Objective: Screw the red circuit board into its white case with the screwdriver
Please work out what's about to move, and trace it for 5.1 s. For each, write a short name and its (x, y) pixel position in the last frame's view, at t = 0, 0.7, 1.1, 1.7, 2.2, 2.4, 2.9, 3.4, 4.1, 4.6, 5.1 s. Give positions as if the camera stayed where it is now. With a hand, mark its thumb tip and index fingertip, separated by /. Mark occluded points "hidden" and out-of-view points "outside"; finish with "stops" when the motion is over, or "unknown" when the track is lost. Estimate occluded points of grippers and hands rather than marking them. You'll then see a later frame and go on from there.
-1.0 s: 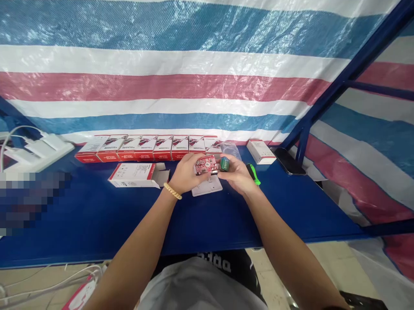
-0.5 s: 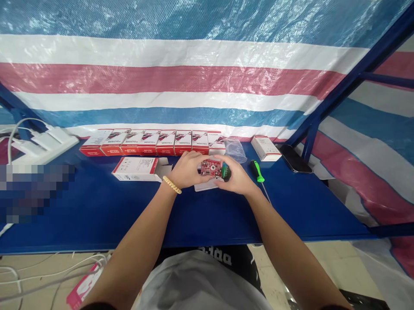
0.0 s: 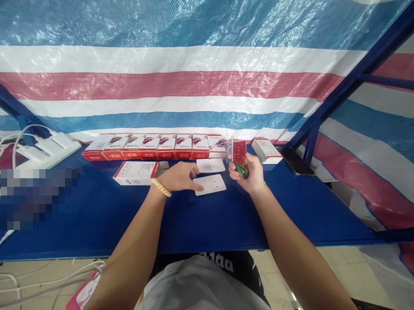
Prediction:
red circuit board with green battery: (239, 157) (245, 156) (241, 156) (235, 159) (225, 165) (223, 165) (229, 164) (219, 172) (217, 172) stops
white plastic case half: (210, 184) (211, 175) (189, 166) (199, 167) (201, 168) (201, 169) (211, 168) (205, 167) (207, 170) stops
left hand: (204, 189)/(198, 175) (206, 185)/(209, 165) (174, 142)/(199, 151) (196, 150)/(194, 158) (204, 152)/(200, 157) (214, 162)/(199, 155) (209, 172)/(209, 154) (209, 181)/(208, 156) (214, 185)/(210, 161) (210, 181)/(205, 156) (212, 183)/(206, 160)
right hand: (243, 153)/(230, 157) (254, 152)/(232, 155) (248, 152)/(232, 155) (240, 154)/(229, 158) (226, 160)/(223, 168) (224, 160)/(221, 170) (229, 165)/(222, 160) (218, 180)/(214, 163) (214, 179)/(215, 163) (213, 181)/(216, 165) (212, 180)/(215, 167)

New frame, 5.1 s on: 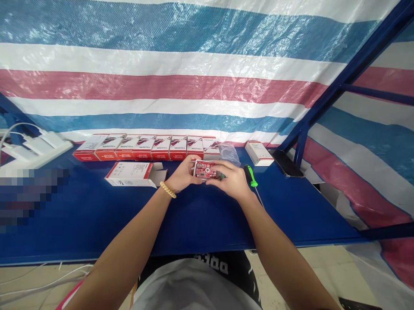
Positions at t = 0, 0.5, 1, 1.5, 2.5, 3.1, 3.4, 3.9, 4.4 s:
red circuit board with green battery: (208, 171) (207, 170) (207, 169) (204, 172) (208, 170) (206, 172) (209, 172) (210, 172) (214, 188)
white plastic case half: (204, 171) (203, 169) (204, 169) (202, 174) (208, 173) (206, 174) (209, 175) (210, 174) (215, 192)
left hand: (205, 184)/(200, 161) (207, 182)/(201, 160) (208, 180)/(202, 157) (208, 171)/(200, 162) (205, 171)/(196, 162) (205, 172)/(198, 163) (205, 172)/(198, 164) (207, 172)/(199, 164) (213, 200)/(207, 186)
right hand: (206, 181)/(209, 169) (206, 180)/(209, 169) (207, 178)/(209, 169) (205, 184)/(206, 174) (221, 166)/(221, 159) (216, 167)/(213, 161) (218, 165)/(217, 162) (217, 164)/(217, 171) (221, 177)/(225, 178)

